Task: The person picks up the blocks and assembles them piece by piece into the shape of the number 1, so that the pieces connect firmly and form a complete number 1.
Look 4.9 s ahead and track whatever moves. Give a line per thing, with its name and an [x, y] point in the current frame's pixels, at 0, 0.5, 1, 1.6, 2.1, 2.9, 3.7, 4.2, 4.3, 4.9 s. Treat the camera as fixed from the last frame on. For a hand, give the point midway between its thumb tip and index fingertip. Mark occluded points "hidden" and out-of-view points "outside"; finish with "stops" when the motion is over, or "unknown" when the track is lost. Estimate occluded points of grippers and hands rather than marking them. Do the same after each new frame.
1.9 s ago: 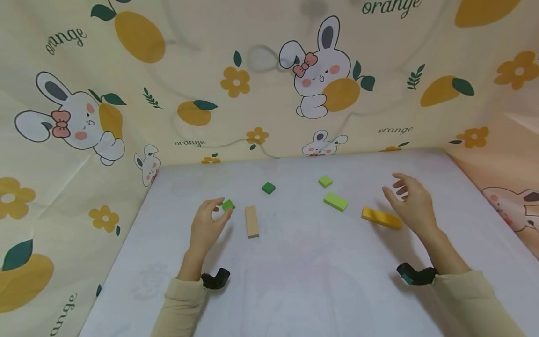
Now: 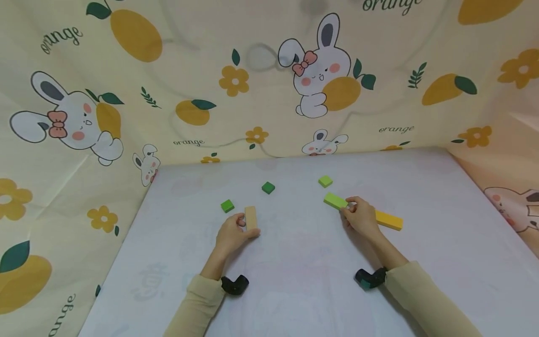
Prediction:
long natural wood block: [251, 221] [252, 220] [253, 221] [252, 221] [261, 219] [272, 224] [287, 237] [295, 247] [297, 249] [302, 266]
left hand: [257, 222] [257, 224] [256, 230] [253, 229] [258, 227] [268, 232] [281, 244] [289, 252] [291, 254] [296, 268]

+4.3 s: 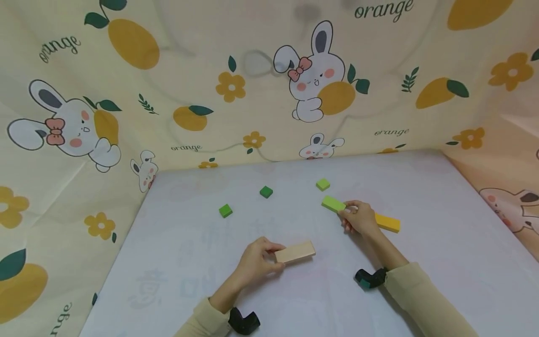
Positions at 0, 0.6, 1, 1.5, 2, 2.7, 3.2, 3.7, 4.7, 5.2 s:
long natural wood block: [295, 253] [300, 270] [301, 272] stops
light green rectangular block: [334, 204] [334, 204] [334, 205] [331, 206] [328, 208] [328, 207] [328, 207] [326, 208] [319, 220] [316, 224]
left hand: [289, 257] [294, 272] [294, 275] stops
right hand: [347, 207] [347, 208] [346, 208] [341, 213] [338, 210] [336, 207] [335, 207] [334, 208] [328, 221] [323, 225]

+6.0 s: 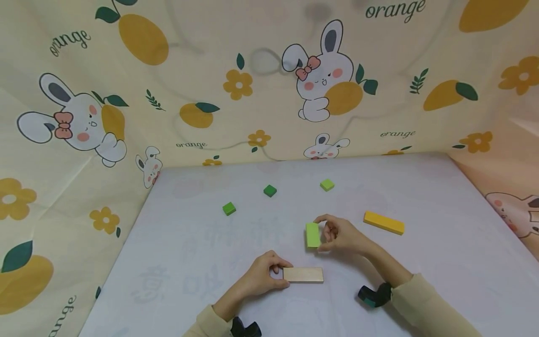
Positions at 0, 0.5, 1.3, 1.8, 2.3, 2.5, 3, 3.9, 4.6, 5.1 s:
light green rectangular block: [312, 236] [310, 243] [304, 250] [302, 254] stops
right hand: [321, 237] [318, 244] [313, 251] [311, 255] [311, 255] [310, 255] [309, 254] [340, 244] [381, 228] [397, 222]

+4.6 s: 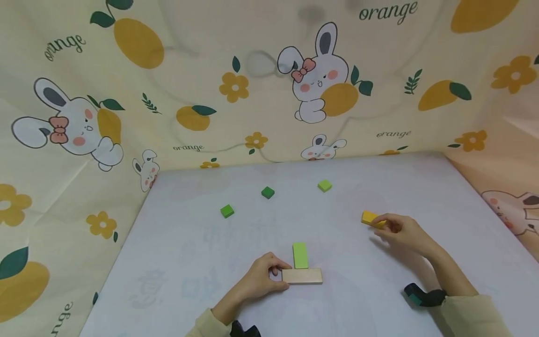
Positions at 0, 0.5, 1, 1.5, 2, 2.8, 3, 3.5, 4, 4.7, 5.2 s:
long yellow block: [376, 220] [376, 220] [382, 222] [381, 225] [376, 229] [374, 228] [374, 227] [369, 227] [358, 227] [342, 227] [332, 226]
right hand: [379, 228] [394, 222] [397, 228] [396, 235] [389, 234] [382, 229] [381, 227] [377, 227] [366, 227] [350, 227] [340, 228]

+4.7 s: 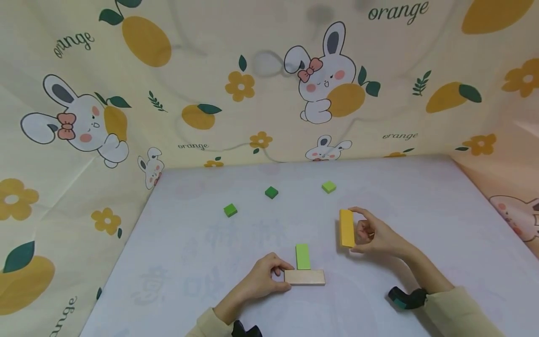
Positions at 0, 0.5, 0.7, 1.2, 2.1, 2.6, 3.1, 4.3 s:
long yellow block: [347, 228] [337, 228] [332, 226] [322, 225] [307, 225] [302, 225] stops
right hand: [354, 229] [344, 229] [340, 228] [330, 226] [314, 225] [309, 224] stops

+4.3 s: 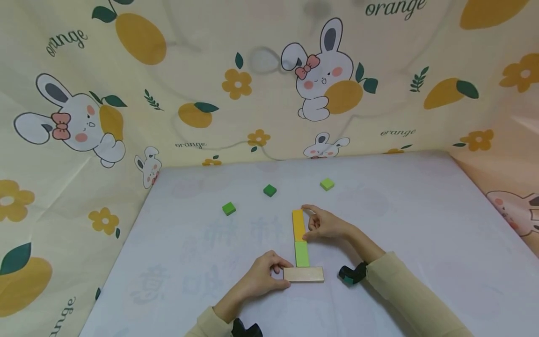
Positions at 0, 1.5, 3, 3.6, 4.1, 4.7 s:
small light green square block: [327, 184] [327, 185] [324, 186] [318, 188] [313, 192] [307, 198]
right hand: [307, 221] [335, 184] [332, 187] [325, 190] [320, 195] [315, 200]

